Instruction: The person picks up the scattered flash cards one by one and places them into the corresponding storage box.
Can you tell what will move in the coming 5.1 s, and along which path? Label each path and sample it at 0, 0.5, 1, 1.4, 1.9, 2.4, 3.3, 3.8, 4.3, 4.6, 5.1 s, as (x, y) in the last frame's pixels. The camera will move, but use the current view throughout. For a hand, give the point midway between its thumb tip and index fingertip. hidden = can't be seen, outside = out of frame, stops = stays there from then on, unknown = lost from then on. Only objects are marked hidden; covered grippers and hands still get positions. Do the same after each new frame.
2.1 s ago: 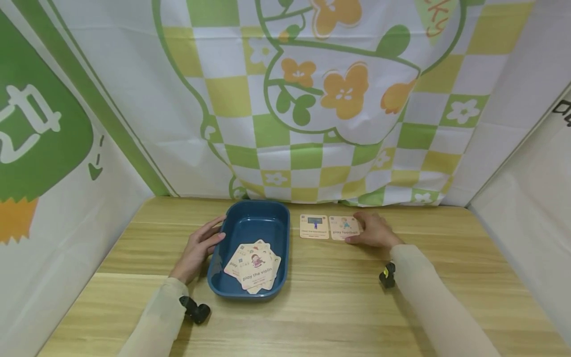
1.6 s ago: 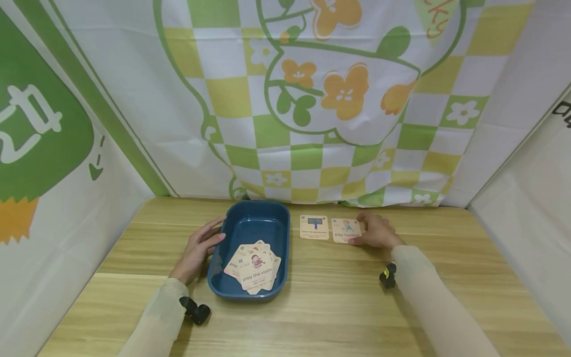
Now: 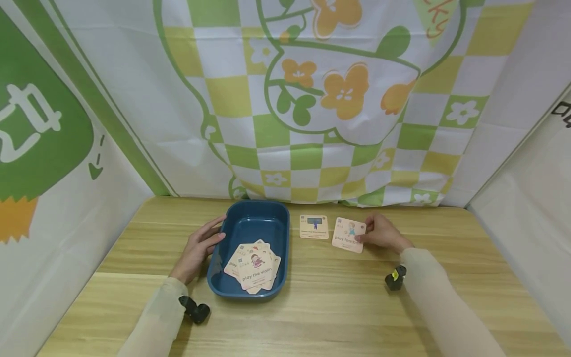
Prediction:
"play football" flash card: (349, 235) (346, 239) (341, 243) (341, 244) (340, 243) (336, 237) (293, 234) (269, 243) (265, 255) (265, 262) (260, 267)
right hand: (351, 231) (351, 233) (346, 239) (341, 235) (340, 233) (337, 227) (299, 226) (275, 234) (271, 246) stops

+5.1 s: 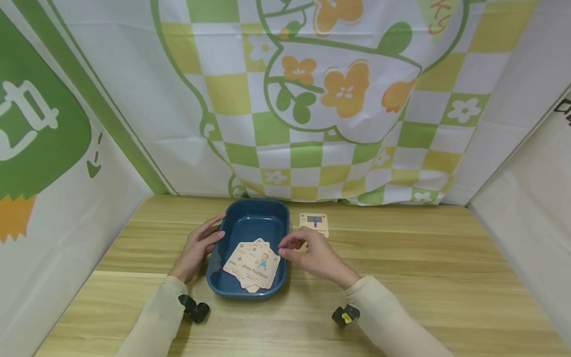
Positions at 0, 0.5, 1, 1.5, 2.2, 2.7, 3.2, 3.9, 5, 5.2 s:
blackboard picture flash card: (314, 224) (314, 224) (314, 224) (314, 225) (316, 228) (316, 230) (315, 235) (320, 236) (317, 223) (312, 224)
right hand: (272, 249) (294, 235) (307, 226) (309, 221) (313, 225) (315, 229) (317, 229) (325, 230) (326, 218) (320, 220)

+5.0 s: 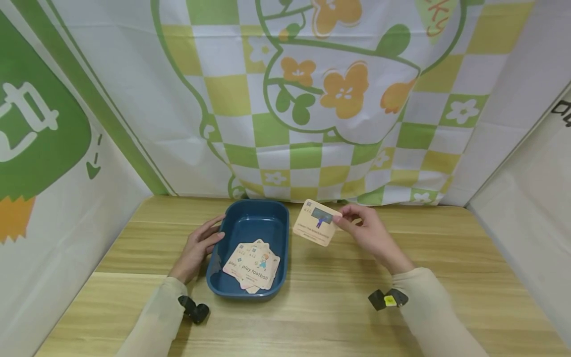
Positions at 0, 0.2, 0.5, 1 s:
blackboard picture flash card: (317, 223) (311, 224) (292, 231) (266, 247)
right hand: (325, 218) (320, 220) (300, 226) (275, 238)

